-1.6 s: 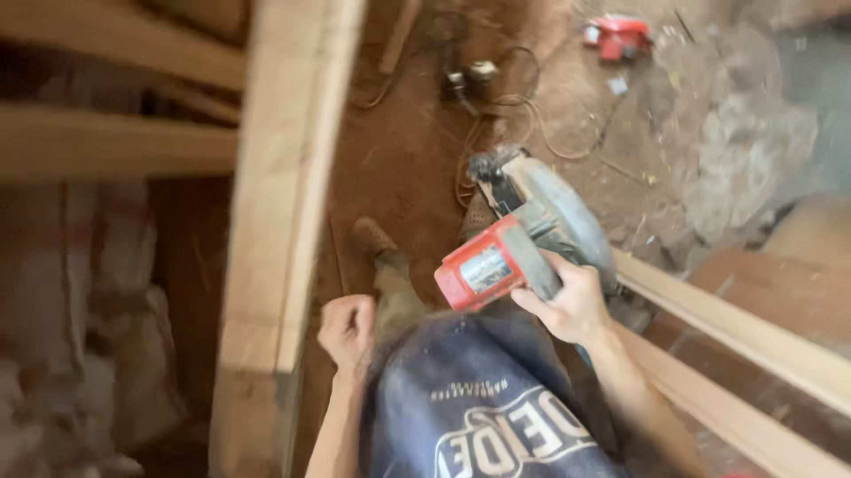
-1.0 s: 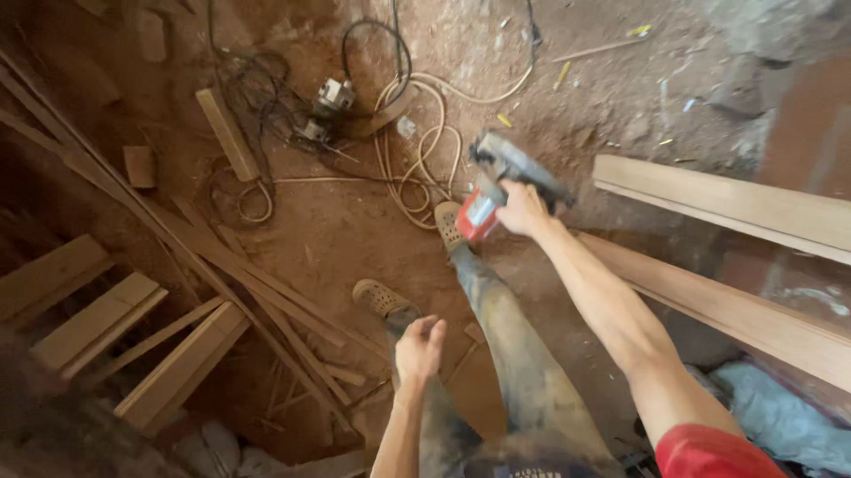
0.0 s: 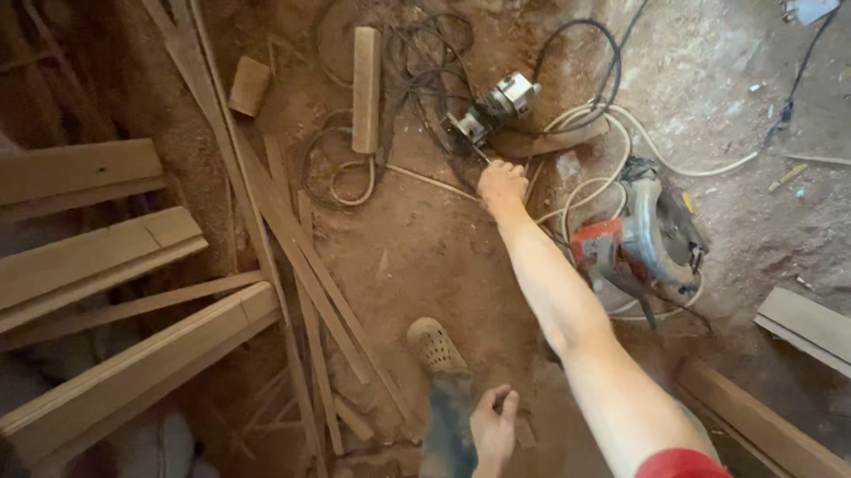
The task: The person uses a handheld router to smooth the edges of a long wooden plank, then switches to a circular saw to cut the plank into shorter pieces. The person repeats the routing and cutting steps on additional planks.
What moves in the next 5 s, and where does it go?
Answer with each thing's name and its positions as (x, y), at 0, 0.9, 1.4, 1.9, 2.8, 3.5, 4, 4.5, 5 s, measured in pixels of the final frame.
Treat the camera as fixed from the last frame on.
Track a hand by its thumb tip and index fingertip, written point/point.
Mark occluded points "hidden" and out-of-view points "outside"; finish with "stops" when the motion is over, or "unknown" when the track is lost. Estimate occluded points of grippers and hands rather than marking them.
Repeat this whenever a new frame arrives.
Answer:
silver handheld router: (492, 110) outside outside outside outside outside outside outside outside
long grooved wooden plank: (142, 332) (142, 332) (142, 332) (142, 332) (205, 289) (247, 286) (242, 275) (234, 216) (235, 214)
left hand: (514, 393)/(506, 386) outside outside outside outside outside outside/(12, 470) outside/(15, 427) outside/(16, 434)
right hand: (489, 171)/(501, 163) outside outside outside outside outside outside outside outside

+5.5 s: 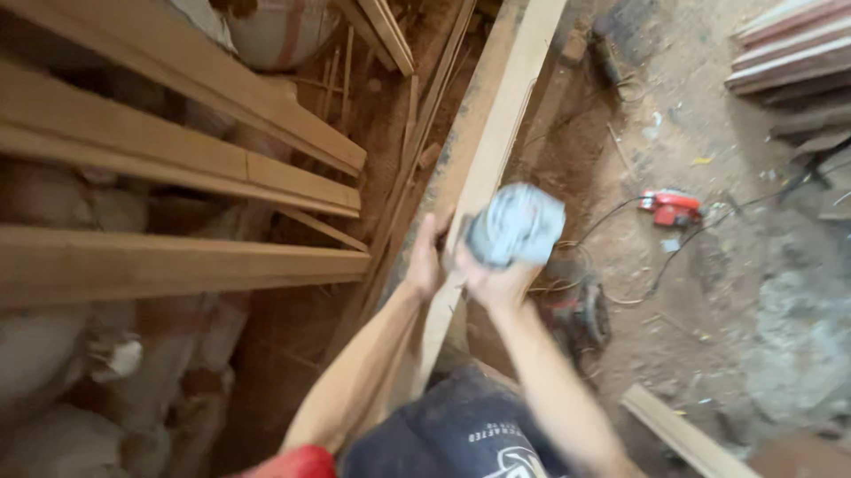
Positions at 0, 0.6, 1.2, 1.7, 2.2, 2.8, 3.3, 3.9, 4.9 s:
silver handheld router: (513, 228) (515, 262) (549, 163) (557, 78) (523, 216) (573, 46) (550, 23) (528, 132) (534, 73)
long grooved wooden plank: (472, 199) (490, 195) (497, 195) (494, 188) (481, 224) (483, 216) (472, 218) (471, 212) (461, 206)
left hand: (432, 217)/(461, 207) (453, 237)/(462, 217) (503, 247)/(465, 200) (493, 259)/(463, 204) (474, 264)/(456, 216) (478, 275)/(449, 225) (471, 275)/(443, 230) (466, 272)/(440, 213) (458, 279)/(431, 223)
right hand: (461, 235)/(501, 211) (465, 250)/(482, 235) (498, 168)/(530, 145) (513, 98)/(547, 75) (485, 200)/(506, 179) (525, 62)/(563, 41) (508, 46)/(551, 18) (487, 130)/(517, 105) (492, 84)/(525, 56)

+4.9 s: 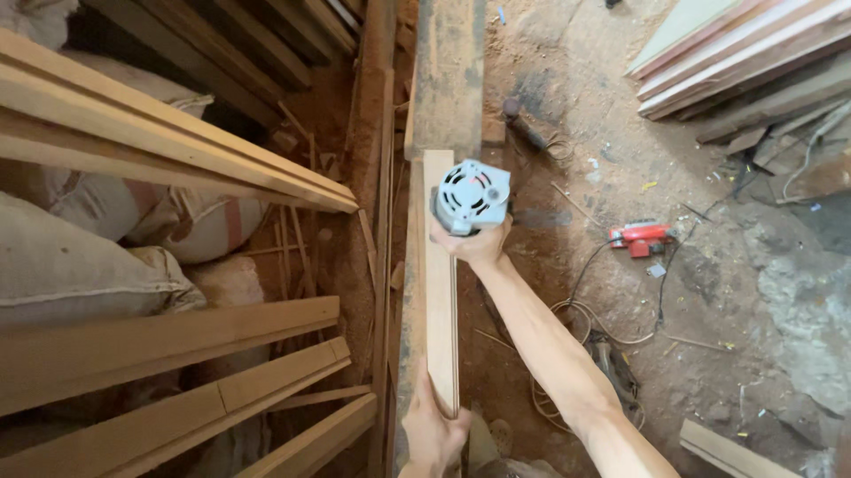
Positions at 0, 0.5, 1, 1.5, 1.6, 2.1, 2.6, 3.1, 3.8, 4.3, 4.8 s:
silver handheld router: (469, 199) (494, 130) (487, 190) (460, 236) (460, 333) (454, 429) (468, 365) (477, 303) (469, 440) (468, 469) (461, 416)
long grooved wooden plank: (441, 332) (448, 329) (445, 333) (439, 332) (437, 340) (432, 332) (438, 309) (443, 302) (433, 300) (431, 291) (426, 295)
left hand: (462, 410)/(417, 356) (458, 415)/(420, 360) (461, 416)/(418, 361) (446, 362)/(419, 326) (417, 353)/(420, 325) (397, 368)/(420, 340) (419, 361)/(425, 335) (434, 363)/(428, 335) (404, 327)/(418, 305) (419, 326)/(417, 303) (415, 324)/(414, 302)
right hand: (434, 219)/(457, 187) (453, 156)/(475, 132) (449, 207)/(463, 189) (428, 260)/(446, 230) (425, 350)/(437, 325) (418, 442)/(443, 410) (427, 377)/(454, 353) (438, 320)/(461, 293) (424, 448)/(448, 416) (418, 450)/(443, 425) (411, 417)/(438, 387)

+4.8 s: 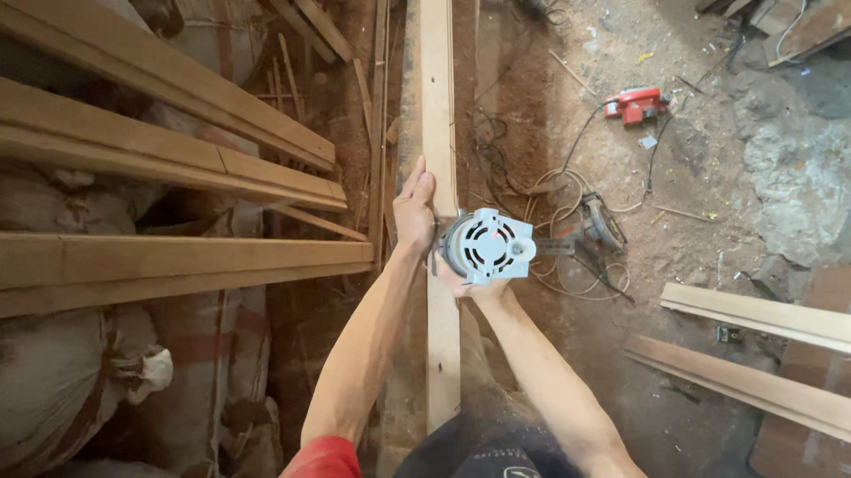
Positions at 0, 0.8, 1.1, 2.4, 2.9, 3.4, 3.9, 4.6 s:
silver handheld router: (484, 247) (497, 166) (481, 84) (485, 307) (489, 289) (497, 248) (491, 166) (483, 366)
long grooved wooden plank: (439, 146) (445, 154) (444, 174) (443, 184) (439, 198) (443, 189) (431, 178) (441, 160)
left hand: (429, 175)/(425, 157) (430, 173)/(430, 159) (429, 173)/(428, 157) (455, 197)/(422, 152) (406, 177)/(421, 156) (404, 172)/(424, 152) (398, 149)/(406, 126) (451, 176)/(412, 115)
right hand: (433, 252)/(462, 220) (447, 182)/(476, 151) (436, 118)/(461, 95) (440, 304)/(471, 267) (436, 291)/(464, 255) (444, 262)/(470, 227) (442, 208)/(463, 174) (451, 367)/(493, 321)

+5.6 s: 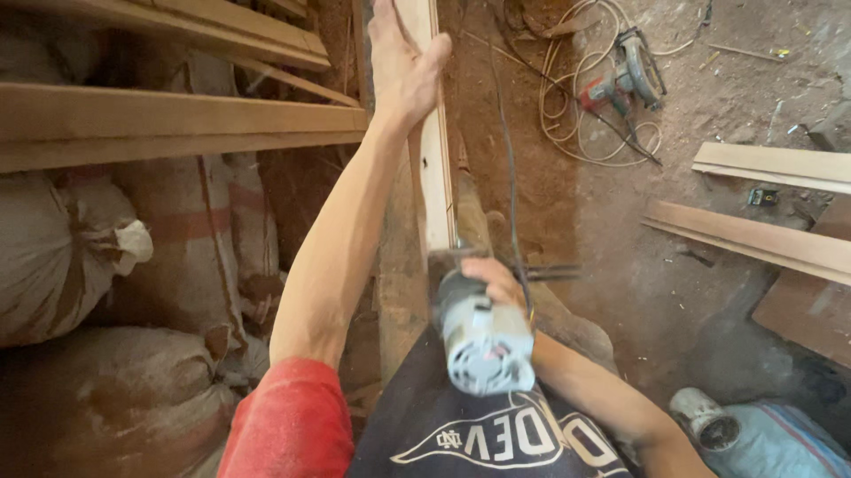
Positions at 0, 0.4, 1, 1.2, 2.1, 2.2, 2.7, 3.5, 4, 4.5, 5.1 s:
silver handheld router: (481, 335) (483, 266) (453, 122) (452, 14) outside outside outside (611, 151) (687, 69) (672, 3) (511, 18)
long grooved wooden plank: (428, 80) (424, 81) (408, 39) (414, 21) (423, 29) outside outside (371, 68) stops
left hand: (440, 42)/outside (411, 83)/(392, 46) (377, 115)/(394, 79) (445, 127)/(395, 83) (460, 153)/(403, 90) (459, 160)/(406, 98) (417, 150)/(358, 97) (594, 93)/(598, 81) (586, 136)/(575, 141) (641, 101)/(633, 110) (608, 148)/(606, 159)
right hand: (464, 310)/(493, 274) (453, 260)/(484, 226) (406, 144)/(419, 106) (406, 44)/outside outside outside outside (624, 190)/(611, 141) (681, 92)/(698, 61) (652, 1)/(658, 10) (640, 43)/(647, 42)

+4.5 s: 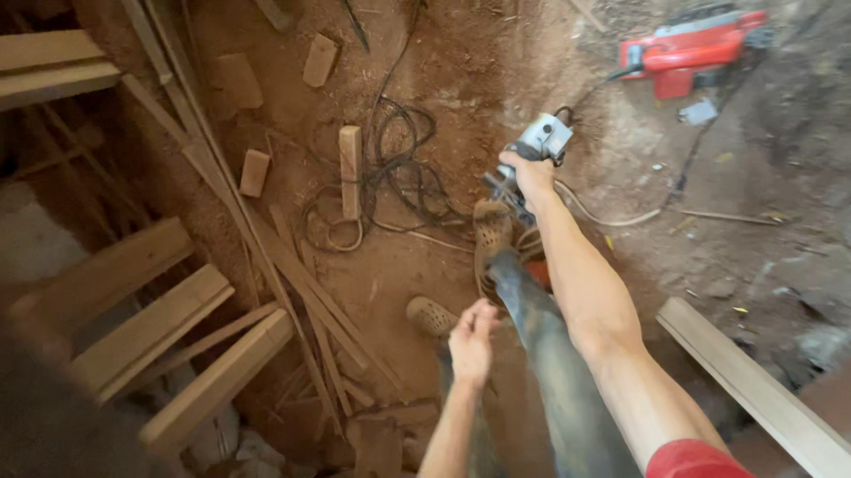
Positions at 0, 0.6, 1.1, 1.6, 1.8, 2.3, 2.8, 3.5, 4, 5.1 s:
silver handheld router: (532, 153) outside stops
long grooved wooden plank: (57, 409) (57, 409) (57, 409) (9, 402) outside outside outside hidden hidden hidden
pale grooved wooden plank: (758, 392) (758, 392) (758, 392) (758, 392) (758, 392) (758, 392) (758, 392) (758, 392) (758, 392) outside
left hand: (486, 311)/(487, 304) (470, 334)/(474, 335) outside outside outside outside (201, 440)/(192, 436) (505, 422)/(493, 399) outside outside
right hand: (505, 154)/(519, 155) (512, 174)/(521, 170) (211, 369)/(219, 335) (15, 365)/(64, 291) (7, 402)/(45, 362) (45, 369)/(89, 357) (215, 427)/(241, 416) (574, 402)/(573, 397) outside unknown

